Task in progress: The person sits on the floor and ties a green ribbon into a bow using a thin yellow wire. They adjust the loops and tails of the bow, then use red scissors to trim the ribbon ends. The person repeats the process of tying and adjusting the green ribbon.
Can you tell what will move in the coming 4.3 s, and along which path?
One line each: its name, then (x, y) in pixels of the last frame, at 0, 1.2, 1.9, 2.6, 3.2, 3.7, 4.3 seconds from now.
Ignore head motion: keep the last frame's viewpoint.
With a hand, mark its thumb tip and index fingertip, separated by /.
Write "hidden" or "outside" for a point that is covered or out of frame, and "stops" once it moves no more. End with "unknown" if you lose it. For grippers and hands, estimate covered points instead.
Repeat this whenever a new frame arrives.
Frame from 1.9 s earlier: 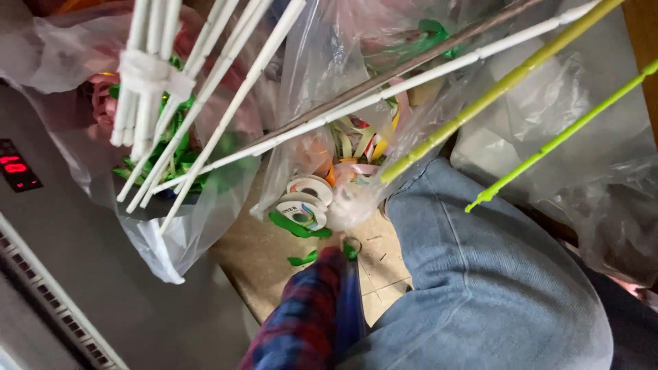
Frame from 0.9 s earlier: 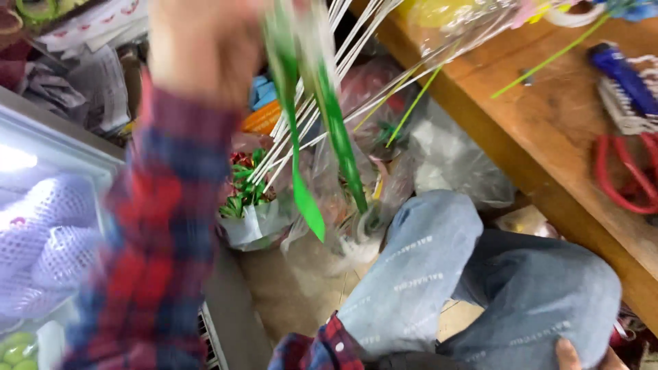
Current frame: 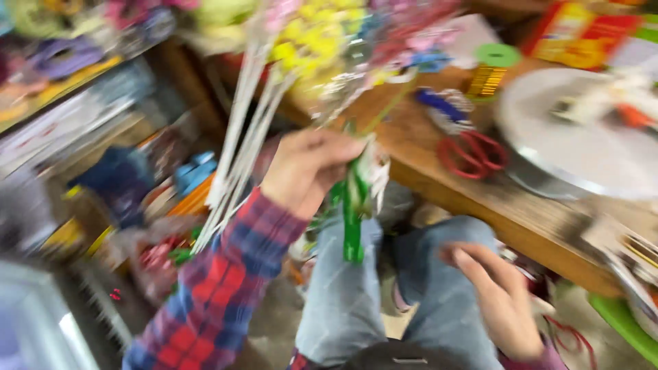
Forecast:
green ribbon with thin gold strip: (355, 200) (407, 249) (407, 268) (469, 260) (487, 291) (414, 253) (395, 256)
left hand: (357, 148)/(355, 147) (428, 277)/(431, 266) (408, 261)/(410, 249) (400, 269)/(403, 260) (430, 242)/(447, 254) (404, 223)/(419, 214) (387, 241)/(397, 228)
right hand: (458, 255)/(440, 253) outside (429, 290)/(426, 279) (541, 287)/(532, 297) (564, 355)/(560, 326) outside (404, 275)/(422, 280)

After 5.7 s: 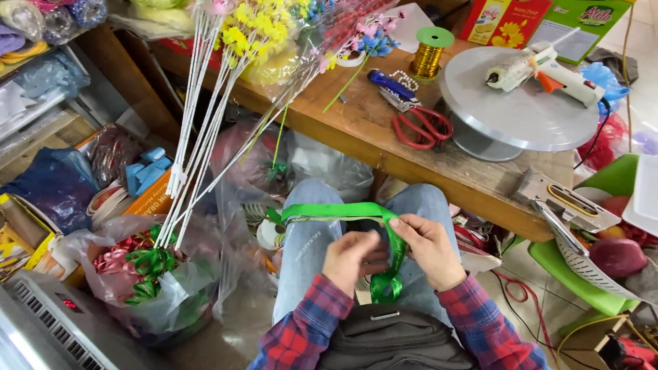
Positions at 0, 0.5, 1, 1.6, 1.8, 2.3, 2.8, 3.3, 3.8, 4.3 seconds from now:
green ribbon with thin gold strip: (382, 218) (371, 225) (367, 222) (346, 225) (353, 224) (352, 227) (371, 232) (359, 221) (346, 210) (358, 219)
left hand: (380, 235)/(379, 239) (366, 231)/(369, 239) (362, 231)/(365, 233) (346, 215)/(351, 217) (334, 216)/(337, 223) (329, 196)/(330, 209) (335, 194)/(344, 198) (333, 194)/(342, 202) (340, 197)/(344, 204) (337, 194)/(340, 200)
right hand: (392, 221)/(388, 230) (383, 230)/(376, 233) (387, 235)/(383, 236) (355, 257)/(353, 249) (362, 244)/(357, 223) (372, 256)/(364, 223) (558, 286)/(567, 262) (373, 232)/(375, 242) (357, 225)/(353, 214) (386, 230)/(373, 210)

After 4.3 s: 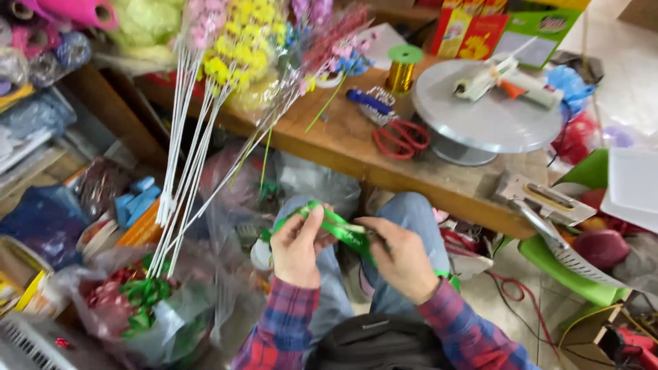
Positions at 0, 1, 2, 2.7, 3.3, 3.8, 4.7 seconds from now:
green ribbon with thin gold strip: (344, 230) (340, 236) (329, 234) (354, 212) (327, 244) (338, 241) (329, 262)
left hand: (322, 208)/(326, 214) (325, 213)/(329, 219) (252, 193)/(259, 191) (326, 234)/(350, 249) (340, 235)/(334, 232) (341, 236)/(335, 227) (309, 234)/(302, 227)
right hand: (372, 239)/(358, 221) (362, 243)/(354, 233) (390, 261)/(390, 270) (365, 211)/(364, 219) (343, 250)/(344, 259) (350, 247)/(352, 251) (341, 263)/(339, 270)

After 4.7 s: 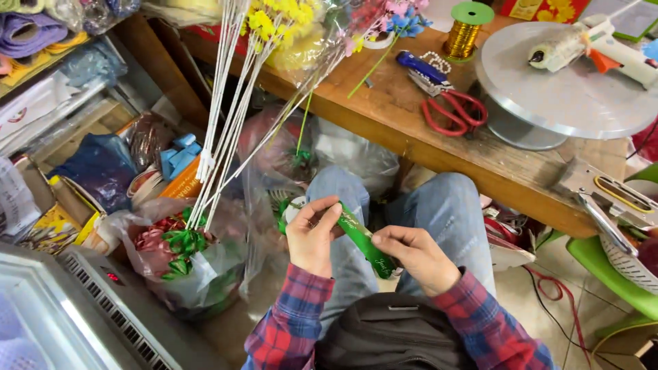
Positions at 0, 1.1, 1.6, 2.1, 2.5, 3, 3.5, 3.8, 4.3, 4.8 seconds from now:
green ribbon with thin gold strip: (360, 236) (362, 230) (369, 225) (365, 227) (368, 233) (397, 189) (417, 176) (420, 169) stops
left hand: (342, 206)/(336, 198) (342, 208)/(336, 198) (359, 213)/(355, 203) (360, 215)/(352, 205) (361, 212)/(353, 204) (365, 199)/(360, 178) (357, 192)/(361, 185) (359, 189)/(358, 177) (370, 203)/(380, 190) (372, 202)/(380, 189)
right hand: (373, 239)/(369, 246) (371, 247)/(375, 251) (371, 230)/(371, 232) (362, 237)/(363, 239) (368, 242)/(370, 244) (398, 187)/(394, 187) (430, 183)/(424, 183) (436, 179)/(431, 179) (436, 182)/(429, 182) (433, 186)/(427, 184)

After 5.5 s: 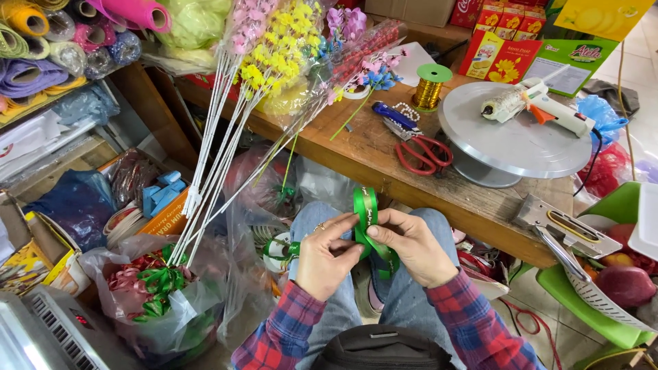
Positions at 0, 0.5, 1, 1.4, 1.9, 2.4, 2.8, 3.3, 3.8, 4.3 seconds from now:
green ribbon with thin gold strip: (367, 224) (365, 222) (367, 215) (367, 219) (369, 227) (368, 236) (368, 241) (371, 243) (405, 224) (418, 237)
left hand: (360, 248)/(360, 216) (362, 247)/(359, 214) (366, 239)/(352, 215) (363, 237)/(353, 219) (362, 241)/(350, 225) (366, 249)/(351, 226) (364, 254)/(351, 227) (362, 254)/(354, 226) (328, 242)/(325, 237) (314, 255)/(335, 261)
right hand: (366, 226)/(364, 225) (358, 223)/(358, 222) (363, 219)/(377, 198) (375, 221)/(376, 204) (378, 238)/(374, 234) (373, 246)/(367, 239) (371, 250)/(366, 242) (366, 248)/(364, 240) (405, 219)/(402, 213) (423, 239)/(416, 239)

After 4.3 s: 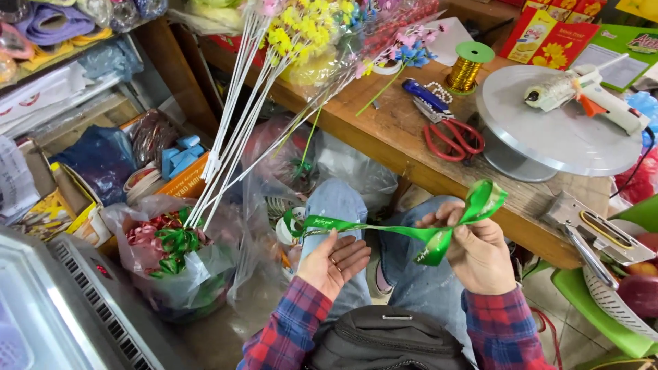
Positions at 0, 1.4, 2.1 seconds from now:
green ribbon with thin gold strip: (452, 224) (457, 225) (476, 238)
left hand: (335, 231)/(354, 239) (425, 240)/(428, 228) (348, 251)/(343, 246)
right hand: (458, 227)/(450, 226) (449, 232)/(439, 234) (474, 245)/(466, 249)

